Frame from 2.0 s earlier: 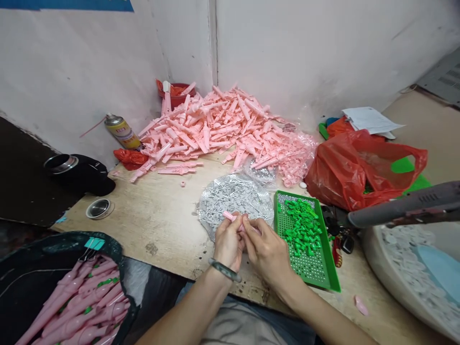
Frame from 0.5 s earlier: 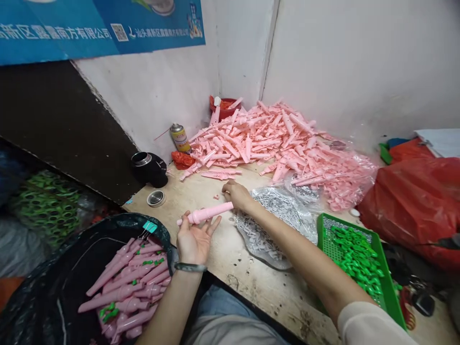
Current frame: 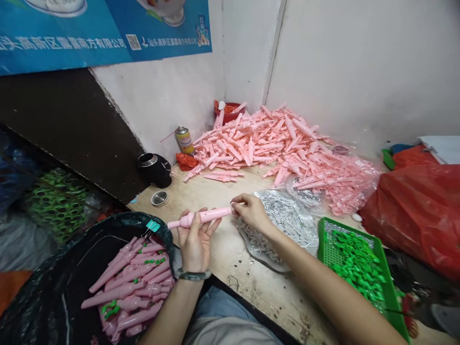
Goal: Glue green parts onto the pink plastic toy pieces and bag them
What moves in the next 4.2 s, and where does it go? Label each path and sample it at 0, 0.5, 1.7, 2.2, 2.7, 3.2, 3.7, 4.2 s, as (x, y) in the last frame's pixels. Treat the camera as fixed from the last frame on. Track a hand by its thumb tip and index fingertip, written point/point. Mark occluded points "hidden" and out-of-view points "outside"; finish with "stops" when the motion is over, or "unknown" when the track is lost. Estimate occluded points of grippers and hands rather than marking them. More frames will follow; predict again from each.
pink plastic toy body: (203, 217) (269, 226) (311, 261) (306, 259) (308, 250) (310, 259) (328, 297) (318, 285)
gray electric screwdriver: (446, 319) (446, 319) (446, 319) (446, 319) (446, 319) (446, 319) outside (412, 238)
small green plastic button: hidden hidden (322, 252) (316, 253) (324, 264) (332, 276) (342, 289) hidden
small green plastic button: hidden hidden hidden hidden (317, 259) (320, 267) (344, 299) hidden
left hand: (200, 212)/(190, 211) (272, 223)/(256, 214) (312, 232)/(315, 239) (304, 232)/(308, 236) (309, 239)/(310, 244) (318, 247)/(313, 249) (347, 276)/(338, 278) (319, 254)/(329, 268)
right hand: (233, 202)/(228, 200) (308, 232)/(299, 222) (329, 264)/(319, 263) (319, 258)/(314, 246) (318, 264)/(318, 260) (324, 271)/(319, 266) (404, 248)/(403, 252) (357, 223)/(357, 232)

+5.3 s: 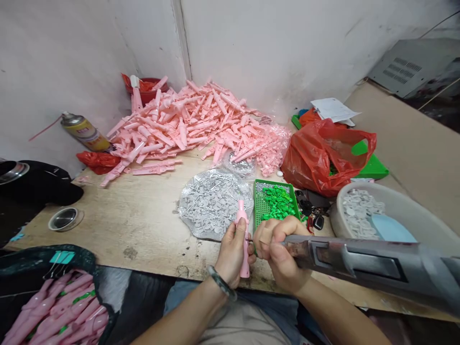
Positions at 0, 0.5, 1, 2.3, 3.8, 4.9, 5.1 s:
pink plastic toy body: hidden hidden hidden (228, 227) (206, 229) (206, 225) (208, 225)
gray electric screwdriver: (367, 265) (368, 238) (369, 216) stops
left hand: (245, 218)/(250, 225) (253, 223)/(253, 231) (142, 202)/(140, 197) (222, 210)/(230, 217) (196, 214)/(204, 216) (204, 213)/(209, 216) (205, 214)/(211, 216)

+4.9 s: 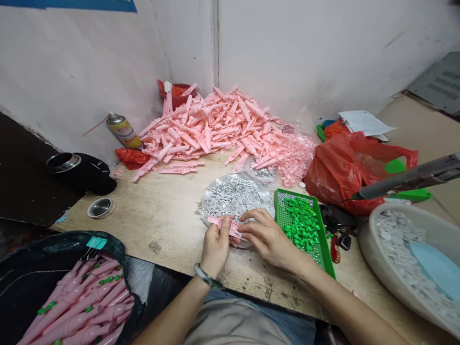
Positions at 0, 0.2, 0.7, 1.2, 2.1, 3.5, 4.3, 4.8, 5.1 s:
pink plastic toy body: (233, 228) (235, 229) (236, 234) (233, 226) (230, 230) (247, 240) (244, 240) (240, 245) (237, 231)
left hand: (232, 216)/(234, 219) (234, 218)/(236, 219) (229, 218)/(232, 221) (232, 215)/(235, 217) (233, 219)/(233, 219) (250, 229)/(245, 219) (247, 230)/(242, 216) (242, 226)/(239, 219) (229, 220)/(226, 214)
right hand: (246, 233)/(237, 233) (248, 232)/(242, 234) (241, 209)/(239, 205) (243, 227)/(240, 230) (232, 228)/(239, 225) (250, 227)/(246, 224) (250, 221)/(251, 221) (240, 183)/(236, 179) (229, 156)/(225, 150)

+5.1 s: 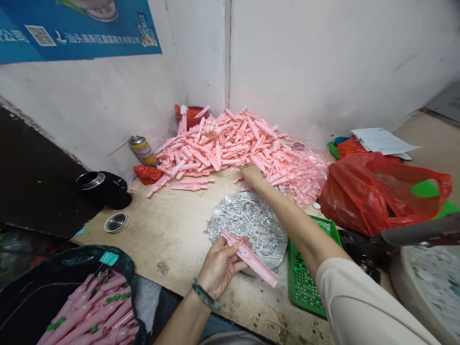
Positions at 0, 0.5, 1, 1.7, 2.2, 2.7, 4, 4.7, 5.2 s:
pink plastic toy body: (249, 257) (253, 248) (262, 252) (259, 248) (271, 255) (267, 257) (291, 290) (255, 248) (247, 257)
pink plastic toy half shell: hidden (256, 240) (260, 249) hidden hidden hidden hidden hidden hidden
left hand: (240, 243)/(237, 237) (255, 239)/(251, 230) (257, 249)/(258, 238) (264, 243)/(260, 237) (280, 258)/(277, 244) (269, 252)/(266, 241) (297, 298)/(316, 293) (259, 243)/(256, 240) (245, 235)/(247, 238)
right hand: (240, 173)/(236, 168) (264, 249)/(258, 235) (268, 259)/(261, 241) (267, 260)/(260, 241) (279, 271)/(279, 253) (281, 271)/(277, 265) (283, 263)/(287, 288) (290, 237)/(280, 244) (294, 187)/(290, 186)

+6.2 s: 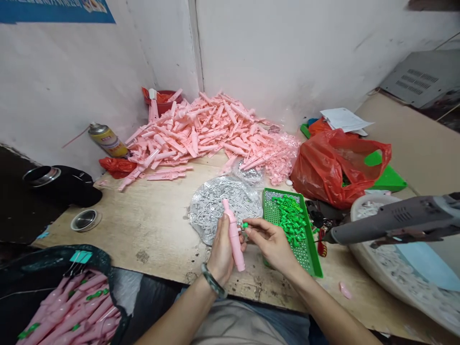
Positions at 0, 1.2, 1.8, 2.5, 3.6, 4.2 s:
pink plastic toy body: (234, 236) (229, 226) (216, 238) (228, 219) (237, 220) (236, 229)
small green plastic button: (245, 225) (238, 233) (222, 239) (228, 209) hidden (241, 223)
left hand: (227, 212)/(237, 221) (233, 223)/(231, 222) (232, 227)/(220, 227) (232, 215)/(226, 210) (243, 215)/(231, 216) (243, 224)/(236, 225)
right hand: (244, 231)/(242, 223) (237, 237)/(231, 237) (260, 168)/(258, 167) (270, 166)/(273, 165) (258, 231)/(253, 221) (325, 227)/(361, 212)

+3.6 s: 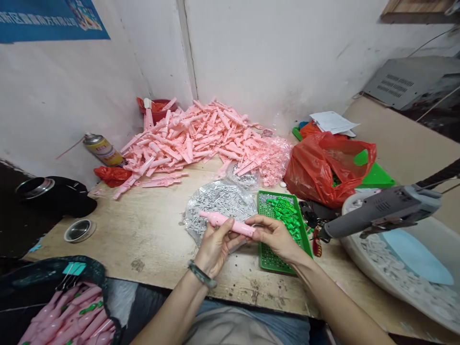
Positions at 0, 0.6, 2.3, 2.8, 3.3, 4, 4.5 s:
pink plastic toy body: (230, 224) (229, 234) (253, 259) (242, 262) hidden hidden hidden
pink plastic toy half shell: hidden hidden hidden hidden hidden (233, 194) (227, 237)
gray electric screwdriver: (381, 212) (381, 212) hidden hidden (349, 201) stops
left hand: (235, 219)/(224, 220) (236, 228)/(229, 229) (253, 230)/(255, 242) (248, 236)/(247, 244) unknown
right hand: (250, 235)/(246, 225) (313, 228)/(345, 212) unknown

